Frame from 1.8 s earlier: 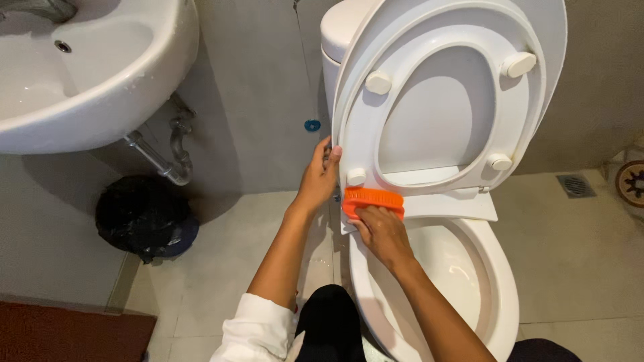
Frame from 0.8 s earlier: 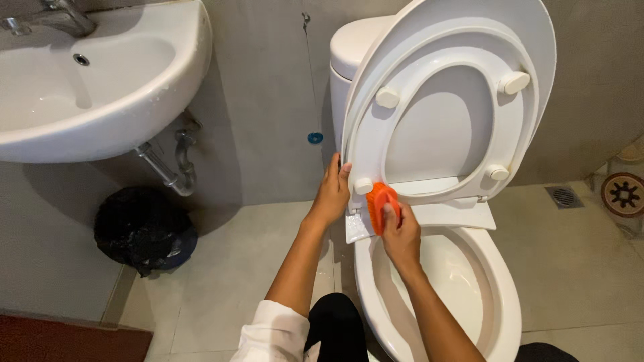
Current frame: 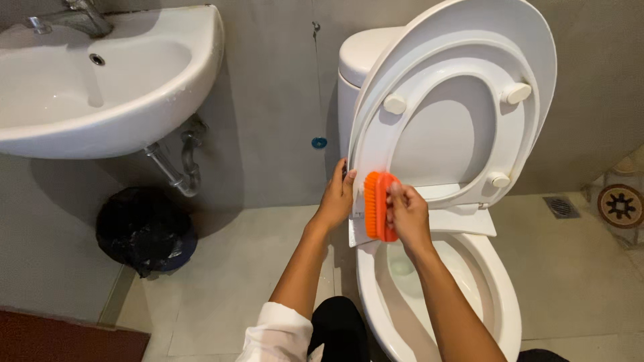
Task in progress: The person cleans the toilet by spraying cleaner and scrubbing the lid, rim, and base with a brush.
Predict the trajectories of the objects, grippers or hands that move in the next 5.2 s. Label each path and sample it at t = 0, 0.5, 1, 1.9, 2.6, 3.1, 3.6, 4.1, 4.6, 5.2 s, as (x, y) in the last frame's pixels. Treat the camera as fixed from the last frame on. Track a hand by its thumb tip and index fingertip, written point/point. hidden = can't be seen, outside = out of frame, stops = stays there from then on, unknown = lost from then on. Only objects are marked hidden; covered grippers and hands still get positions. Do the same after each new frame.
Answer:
orange scrub brush: (380, 206) (375, 193) (388, 190) (399, 165) (389, 171) (392, 153) (403, 159) (409, 144) (389, 163) (393, 191)
left hand: (351, 172)/(348, 162) (347, 172)/(348, 160) (349, 171)/(348, 158) (347, 169)/(346, 159) (355, 164)/(345, 144) (352, 163)/(343, 143) (352, 178)/(342, 152) (353, 185)/(342, 157) (354, 202)/(344, 163) (357, 169)/(344, 157)
right hand: (397, 186)/(388, 199) (372, 188)/(372, 193) (366, 196)/(368, 197) (375, 172)/(383, 169) (365, 174)/(370, 176) (369, 156)/(375, 159) (377, 162)/(385, 168) (384, 150)/(392, 148) (363, 171)/(368, 174) (371, 195)/(378, 192)

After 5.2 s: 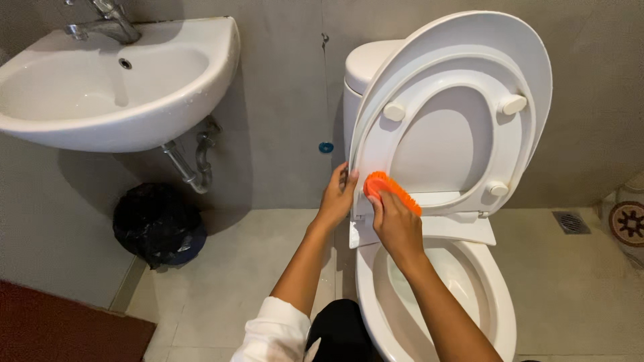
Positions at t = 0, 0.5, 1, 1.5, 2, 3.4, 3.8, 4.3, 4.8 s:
orange scrub brush: (391, 194) (384, 177) (392, 162) (441, 107) (437, 106) (517, 94) (475, 76) (531, 111) (529, 137)
left hand: (358, 171)/(348, 160) (352, 162)/(348, 157) (360, 160)/(344, 147) (367, 133)/(368, 114) (365, 127)/(366, 110) (369, 131)/(362, 112) (407, 139)/(365, 110) (410, 139)/(369, 109) (412, 134)/(370, 108)
right hand: (370, 197)/(378, 195) (362, 183)/(366, 180) (392, 157)/(395, 156) (413, 116)/(418, 105) (406, 102)/(415, 97) (490, 77)/(490, 78) (445, 76)/(447, 70) (504, 112)/(507, 103) (512, 142)/(517, 128)

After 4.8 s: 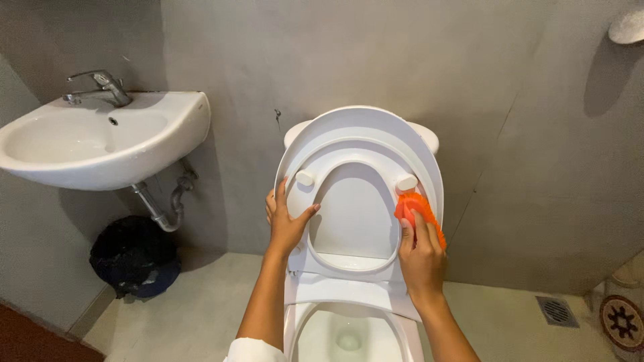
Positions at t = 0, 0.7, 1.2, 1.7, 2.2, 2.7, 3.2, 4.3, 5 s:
orange scrub brush: (420, 220) (418, 228) (418, 248) (419, 267) (417, 295) (407, 292) (367, 291) (423, 318) (370, 296)
left hand: (317, 205)/(288, 178) (321, 209)/(285, 179) (322, 243)/(302, 221) (342, 264)/(332, 236) (338, 275)/(333, 247) (327, 289)/(329, 272) (307, 301)/(310, 287) (314, 311)/(317, 294) (311, 310)/(312, 300)
right hand: (404, 223)/(411, 210) (418, 226)/(422, 218) (417, 251)/(421, 241) (405, 268)/(413, 258) (393, 301)/(399, 292) (387, 306)/(390, 299) (351, 306)/(351, 304) (407, 322)/(410, 312) (356, 304)/(356, 297)

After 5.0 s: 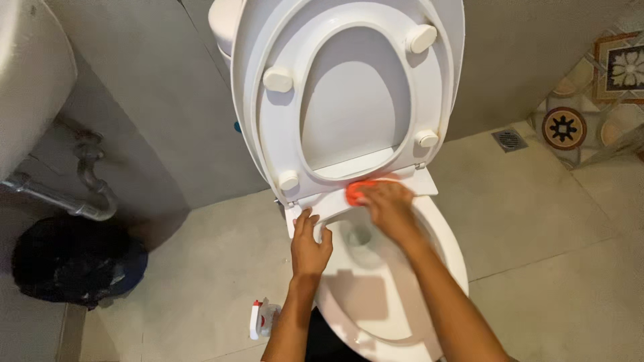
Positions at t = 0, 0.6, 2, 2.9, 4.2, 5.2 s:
orange scrub brush: (374, 191) (386, 188) (303, 219) (325, 284) (436, 195) (378, 191)
left hand: (322, 229)/(318, 219) (320, 236)/(318, 227) (332, 319)/(324, 305) (318, 328)/(307, 316) (337, 306)/(331, 296) (329, 305)/(319, 295)
right hand: (364, 205)/(360, 197) (373, 196)/(374, 186) (286, 226)/(280, 216) (310, 302)/(304, 291) (425, 192)/(424, 185) (357, 207)/(357, 198)

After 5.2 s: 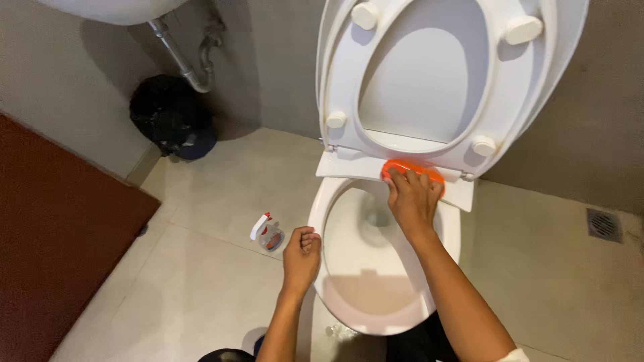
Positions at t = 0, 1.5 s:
orange scrub brush: (413, 176) (310, 235)
left hand: (316, 241)/(313, 231) (266, 258)/(268, 246)
right hand: (385, 179)/(390, 173) (289, 255)/(287, 247)

